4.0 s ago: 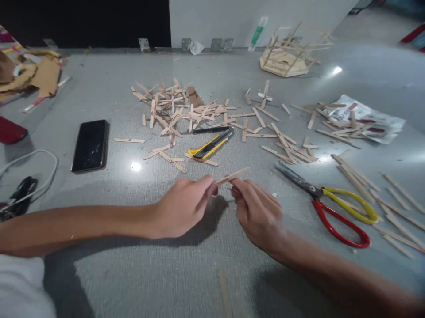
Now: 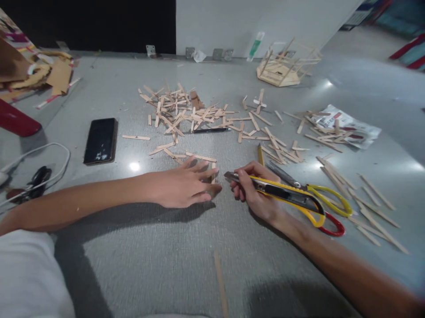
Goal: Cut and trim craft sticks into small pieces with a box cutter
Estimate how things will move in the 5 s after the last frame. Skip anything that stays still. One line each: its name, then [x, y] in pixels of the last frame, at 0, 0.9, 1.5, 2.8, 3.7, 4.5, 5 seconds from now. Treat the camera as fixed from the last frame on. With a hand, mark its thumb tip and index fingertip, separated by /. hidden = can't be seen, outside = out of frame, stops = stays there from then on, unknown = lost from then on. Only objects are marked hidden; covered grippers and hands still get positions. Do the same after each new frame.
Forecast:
large yellow and black box cutter: [279, 193] [270, 193] [271, 194] [271, 193] [267, 195] [273, 202] [267, 197]
wooden craft stick: [214, 175] [223, 183] [224, 183] [223, 181] [223, 184] stops
left hand: [211, 198]/[219, 190] [215, 210]/[230, 192] [217, 211]/[230, 192] [216, 209]/[229, 193] [217, 208]/[229, 192] [214, 203]/[229, 192] [213, 205]/[229, 192]
right hand: [236, 171]/[237, 179] [230, 174]/[234, 185] [231, 174]/[234, 185] [226, 173]/[232, 185] [226, 171]/[236, 189] [231, 177]/[235, 191] [226, 174]/[233, 189]

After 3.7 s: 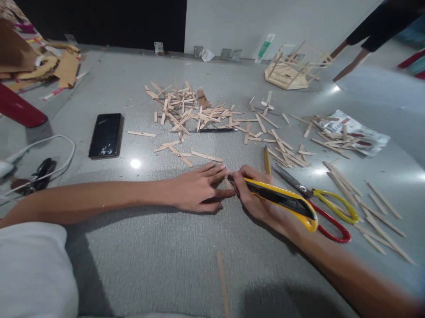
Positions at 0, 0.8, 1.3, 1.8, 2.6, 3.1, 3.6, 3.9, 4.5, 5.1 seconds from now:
large yellow and black box cutter: [278, 196] [286, 205] [280, 199] [281, 199] [292, 204] [280, 209] [279, 205] stops
wooden craft stick: [228, 184] [229, 185] [231, 184] [229, 182] [220, 184] [218, 188] stops
left hand: [222, 207]/[234, 192] [218, 203]/[234, 192] [217, 204]/[233, 193] [215, 205]/[233, 191] [224, 207]/[227, 182] [218, 207]/[230, 183] [218, 205]/[229, 187] [218, 204]/[226, 190] [219, 201]/[229, 186] [219, 201]/[226, 190]
right hand: [233, 171]/[242, 189] [237, 177]/[241, 191] [233, 174]/[239, 189] [233, 176]/[241, 192] [237, 181]/[237, 195] [226, 186]/[228, 195] [224, 185]/[227, 193] stops

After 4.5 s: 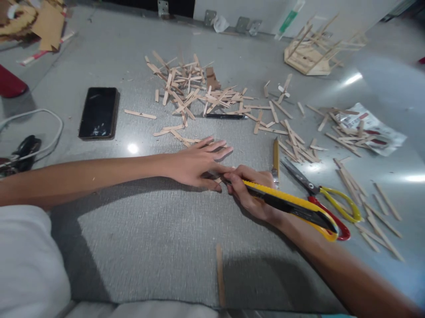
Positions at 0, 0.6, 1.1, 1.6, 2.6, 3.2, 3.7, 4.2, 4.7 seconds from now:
large yellow and black box cutter: [287, 202] [287, 199] [287, 195] [278, 213] [292, 195] [287, 192] [283, 201] [292, 196] [292, 198]
left hand: [222, 193]/[233, 177] [221, 193]/[229, 182] [221, 190]/[226, 183] [220, 191]/[223, 184] [221, 194]/[237, 176] [222, 194]/[235, 177] [222, 191]/[229, 183] [225, 195]/[234, 178] [232, 195]/[230, 162]
right hand: [229, 175]/[230, 187] [229, 174]/[229, 185] [229, 172]/[229, 186] [226, 178]/[230, 190] [237, 170]/[238, 184] [233, 170]/[235, 184] [231, 173]/[238, 187] [237, 169]/[238, 183] [238, 172]/[236, 185]

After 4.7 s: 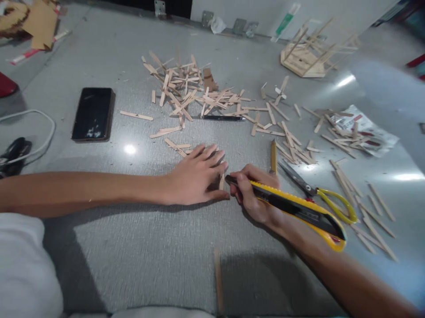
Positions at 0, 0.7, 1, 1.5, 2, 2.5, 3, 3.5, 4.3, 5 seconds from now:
large yellow and black box cutter: [292, 205] [282, 207] [278, 208] [283, 203] [293, 202] [245, 187] [235, 141] stops
wooden craft stick: [222, 181] [223, 183] [223, 185] [223, 184] [215, 180] [226, 112] [250, 111] [241, 136] [226, 177] [221, 180]
slim amber utility knife: [274, 159] [274, 159] [274, 159] [274, 159] [274, 159] [274, 159] [274, 159] [276, 164] [270, 174] hidden
left hand: [230, 197]/[228, 164] [232, 197]/[227, 165] [230, 198]/[226, 165] [229, 200]/[225, 165] [213, 171]/[211, 175] [206, 125]/[207, 131] [244, 122]/[235, 135] [229, 144]/[226, 150] [215, 176]/[206, 185] [216, 182]/[203, 183]

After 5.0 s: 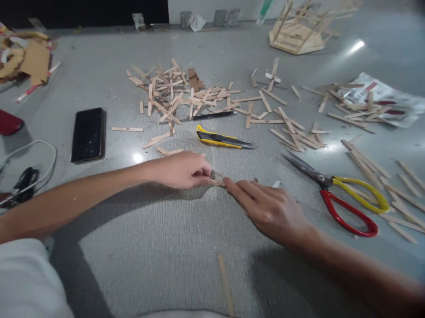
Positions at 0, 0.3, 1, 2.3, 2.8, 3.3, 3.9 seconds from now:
right hand: [244, 191]/[225, 182] [242, 192]/[224, 184] [240, 189]/[225, 184] [235, 192]/[228, 187] stops

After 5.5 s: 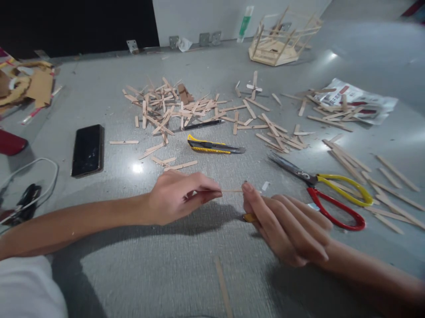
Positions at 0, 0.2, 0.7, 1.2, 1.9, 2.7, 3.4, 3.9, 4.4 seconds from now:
wooden craft stick: [230, 191] [228, 188] [226, 191] [218, 194] [211, 190] [210, 189] [209, 189] [208, 188] [216, 181]
slim amber utility knife: [252, 216] [252, 215] [263, 204] [251, 191] hidden hidden hidden hidden [243, 190]
left hand: [218, 195]/[217, 194] [224, 192]/[215, 192] [222, 190]/[217, 187] [216, 186]/[207, 200] [208, 184]/[203, 193] [208, 184]/[203, 192] [208, 184]/[202, 192] [207, 183]/[201, 192] [215, 182]/[209, 189]
right hand: [247, 203]/[242, 186] [248, 198]/[243, 183] [237, 193]/[247, 206] [235, 187]/[233, 186] [233, 196]/[219, 189] [231, 196]/[217, 191] [226, 195]/[217, 193] [230, 197]/[219, 191] [236, 193]/[223, 174]

